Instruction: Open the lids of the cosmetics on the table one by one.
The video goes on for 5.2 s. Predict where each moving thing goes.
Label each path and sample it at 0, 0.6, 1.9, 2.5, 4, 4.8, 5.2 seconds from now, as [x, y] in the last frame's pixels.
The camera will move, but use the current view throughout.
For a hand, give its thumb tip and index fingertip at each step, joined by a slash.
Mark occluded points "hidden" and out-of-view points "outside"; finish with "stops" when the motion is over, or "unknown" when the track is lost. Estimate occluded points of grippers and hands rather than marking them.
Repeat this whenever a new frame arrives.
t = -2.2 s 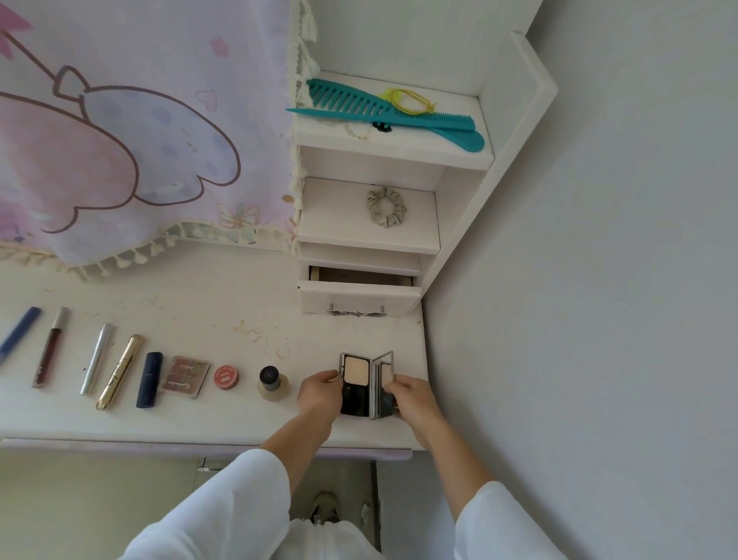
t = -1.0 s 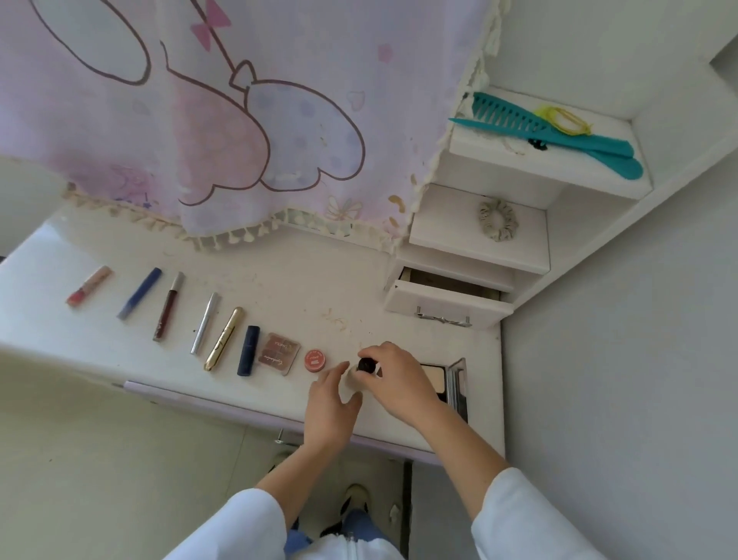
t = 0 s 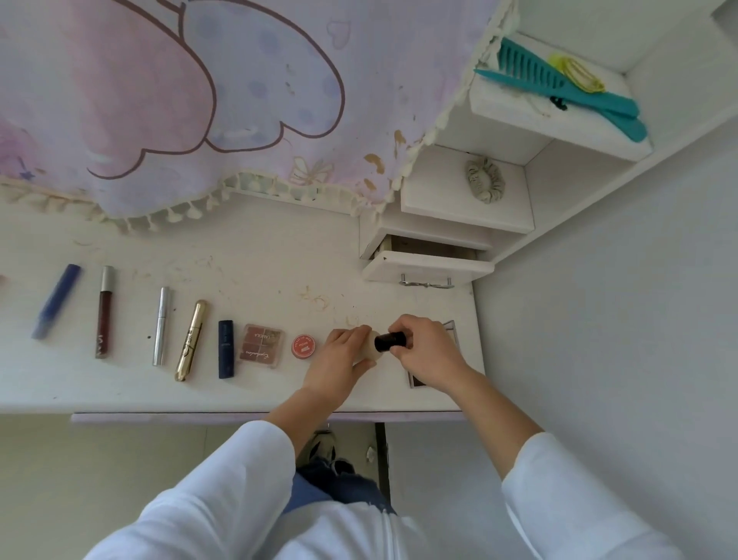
foundation bottle with black cap: [378, 344] [382, 344] [368, 349] hidden [362, 353] stops
small round red blush pot: [303, 348] [303, 348] [303, 348] [303, 348] [288, 358] [311, 354] [321, 355]
round red blush pot lid: [303, 345] [303, 345] [303, 345] [303, 345] [290, 357] [328, 305] [335, 314]
left hand: [374, 355]/[369, 323] [377, 355]/[372, 323] [375, 361]/[362, 333] [298, 381]/[296, 367] [277, 355]/[299, 359] [304, 345]/[314, 348] [309, 340]/[314, 338]
right hand: [395, 346]/[389, 331] [379, 333]/[396, 330] [374, 352]/[373, 330] [305, 334]/[295, 317] [283, 372]/[287, 344] [328, 321]/[319, 296] [340, 327]/[330, 307]

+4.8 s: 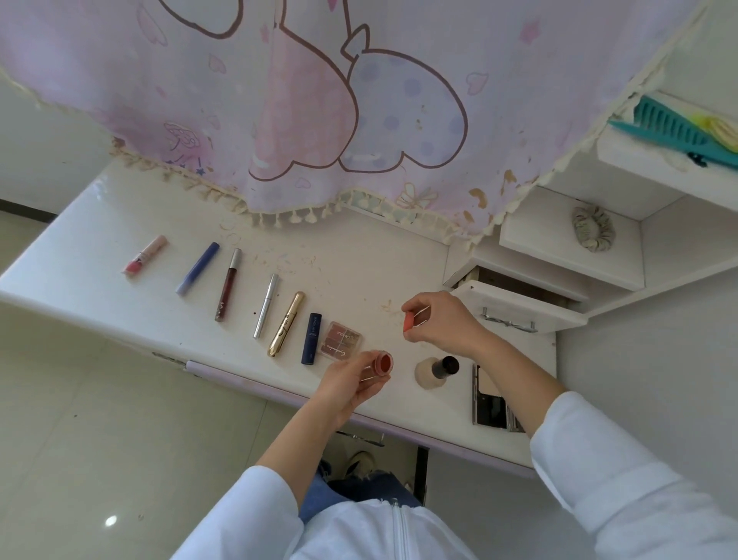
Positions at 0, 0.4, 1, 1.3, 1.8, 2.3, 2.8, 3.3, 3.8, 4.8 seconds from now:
round red blush pot lid: [409, 321] [410, 333] [412, 339] stops
clear square eyeshadow palette: [340, 342] [340, 342] [340, 342] [340, 342] [334, 341] [347, 341] [346, 361] [339, 358] [344, 351] [364, 336]
left hand: [379, 353]/[386, 358] [382, 351]/[386, 351] [388, 346]/[381, 342] [372, 348]/[374, 345] [319, 381]/[328, 371] [322, 367]/[337, 373] [335, 346]/[361, 352] [333, 351]/[346, 347] [334, 340]/[340, 326] [362, 328]/[360, 312]
right hand: [406, 336]/[401, 311] [413, 346]/[406, 325] [415, 351]/[404, 329] [390, 332]/[384, 310] [331, 360]/[345, 329] [343, 367]/[353, 340] [355, 389]/[344, 342] [342, 368]/[340, 337] [355, 369]/[338, 348] [367, 336]/[362, 338]

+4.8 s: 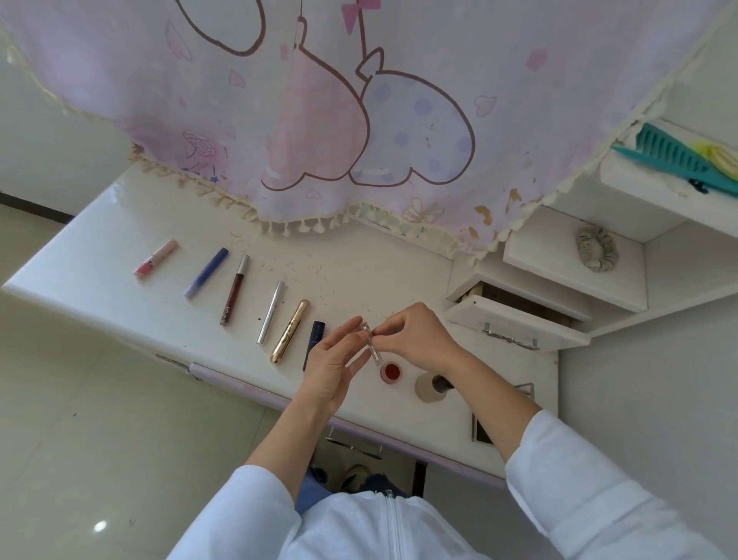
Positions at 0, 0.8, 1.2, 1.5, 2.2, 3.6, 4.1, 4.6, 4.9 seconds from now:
clear square eyeshadow palette: [370, 343] [385, 317] [378, 327] [377, 327] [375, 330] stops
navy lipstick body: [317, 333] [317, 333] [317, 333] [317, 333] hidden [344, 376] [354, 361] [359, 349] [360, 345]
navy lipstick cap: [310, 361] [310, 361] [310, 361] [310, 361] hidden [323, 365] [326, 369] [336, 358] [336, 352]
left hand: [368, 336]/[366, 320] [380, 304]/[385, 302] [364, 314]/[369, 313] [364, 317]/[374, 317] [341, 330]/[341, 317] [326, 383]/[325, 344] [345, 371]/[340, 361] [353, 354]/[356, 349] [347, 355]/[352, 342]
right hand: [373, 343]/[368, 346] [395, 311]/[402, 318] [415, 325]/[413, 331] [426, 332]/[421, 337] [387, 325]/[386, 325] [336, 357]/[340, 376] [359, 341]/[357, 355] [359, 334]/[363, 346] [365, 330]/[368, 338]

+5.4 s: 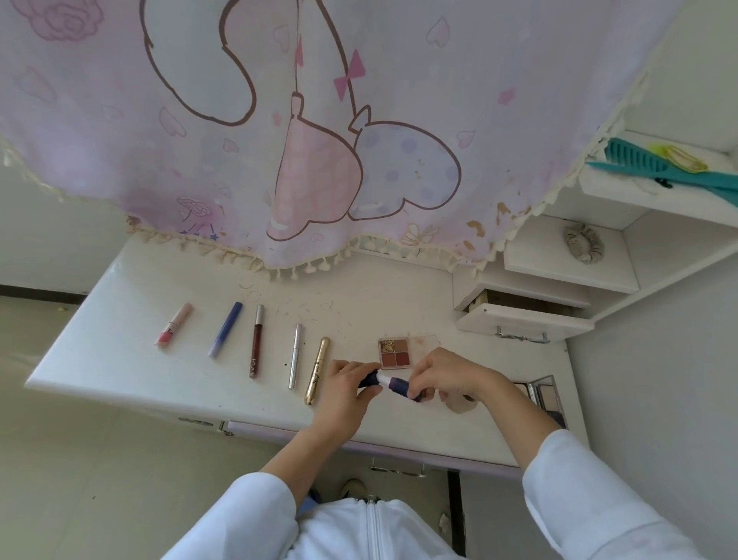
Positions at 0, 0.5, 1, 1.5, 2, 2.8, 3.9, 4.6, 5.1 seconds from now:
navy lipstick body: [399, 386] [398, 371] [395, 387] stops
gold mascara tube: [316, 371] [316, 371] [316, 371] [316, 371] [317, 363] [330, 348] [337, 360] stops
left hand: [377, 380]/[377, 359] [374, 384]/[372, 371] [377, 389]/[377, 374] [370, 398]/[368, 367] [320, 374]/[309, 366] [328, 351]/[321, 349] [338, 360]/[329, 358] [336, 358]/[328, 358] [332, 357]/[326, 357]
right hand: [409, 391]/[407, 394] [388, 384]/[391, 379] [395, 393]/[391, 385] [410, 393]/[398, 371] [346, 334]/[340, 327] [342, 318]/[344, 333] [341, 334]/[353, 351] [340, 343]/[344, 346] [343, 341]/[343, 341]

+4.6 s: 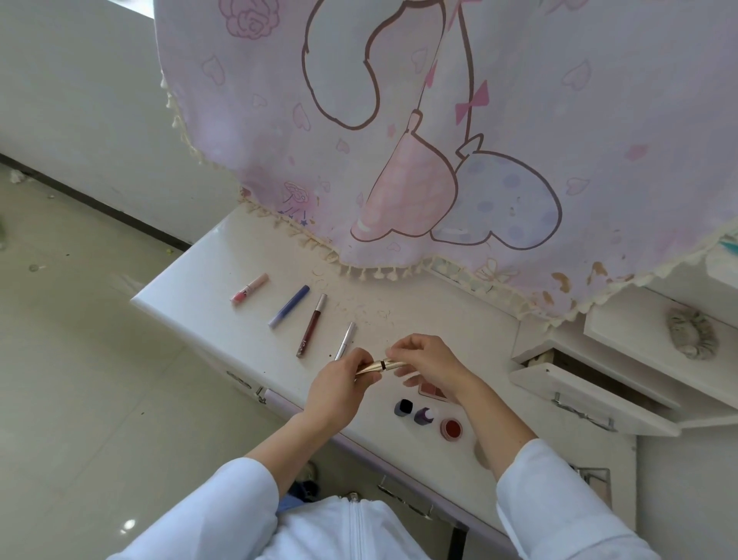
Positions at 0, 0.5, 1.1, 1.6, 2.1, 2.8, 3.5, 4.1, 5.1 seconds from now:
slim silver mascara tube: [345, 342] [345, 342] [345, 342] [345, 342] [345, 342] [345, 342] [345, 342] [339, 338] [328, 322]
left hand: [378, 365]/[372, 362] [375, 363]/[370, 361] [379, 358]/[373, 355] [386, 355]/[377, 357] [388, 357]/[378, 361] [386, 369]/[377, 372] [388, 370]/[375, 368] [341, 358]/[327, 359] [336, 333]/[328, 336]
right hand: [387, 352]/[390, 357] [389, 352]/[390, 351] [398, 348]/[397, 339] [401, 338]/[398, 327] [400, 335]/[396, 327] [397, 341]/[397, 334] [402, 336]/[403, 330] [355, 334]/[354, 331] [348, 310]/[357, 319]

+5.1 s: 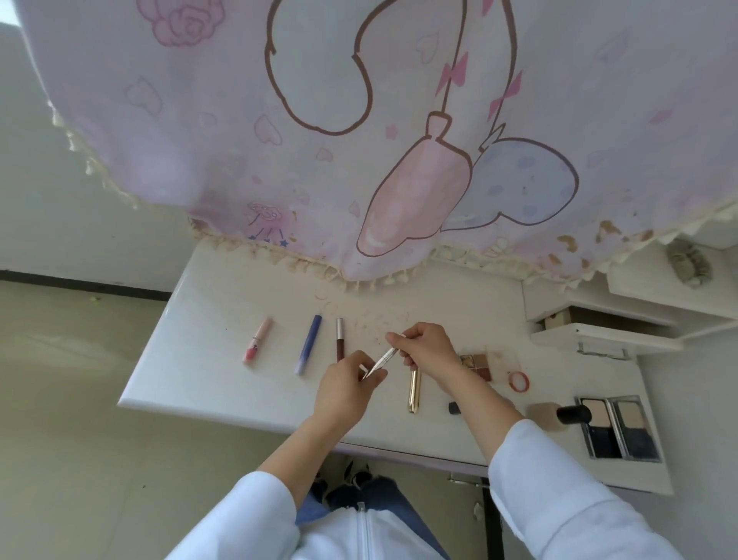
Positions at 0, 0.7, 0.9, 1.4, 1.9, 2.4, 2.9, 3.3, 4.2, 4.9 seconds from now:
slim silver mascara tube: [381, 361] [401, 359] [402, 358] [403, 350] [404, 347] [396, 348] [393, 351] [393, 351] [388, 376] [388, 376]
dark red lip gloss with silver cap: [340, 343] [340, 343] [340, 343] [340, 343] [340, 343] [340, 343] [340, 343] [340, 343] [343, 351] [344, 358]
left hand: [384, 365]/[374, 369] [391, 355]/[383, 361] [393, 355]/[386, 358] [394, 353]/[388, 357] [400, 357]/[389, 357] [393, 362]/[385, 365] [393, 363]/[382, 364] [396, 361]/[378, 357] [340, 368]/[335, 373] [349, 362]/[341, 365]
right hand: [386, 335]/[398, 342] [395, 337]/[406, 345] [404, 339]/[410, 341] [411, 334]/[412, 321] [406, 324]/[411, 315] [394, 327]/[400, 319] [392, 327]/[395, 323] [395, 323]/[398, 317] [352, 336]/[353, 339] [350, 329]/[361, 338]

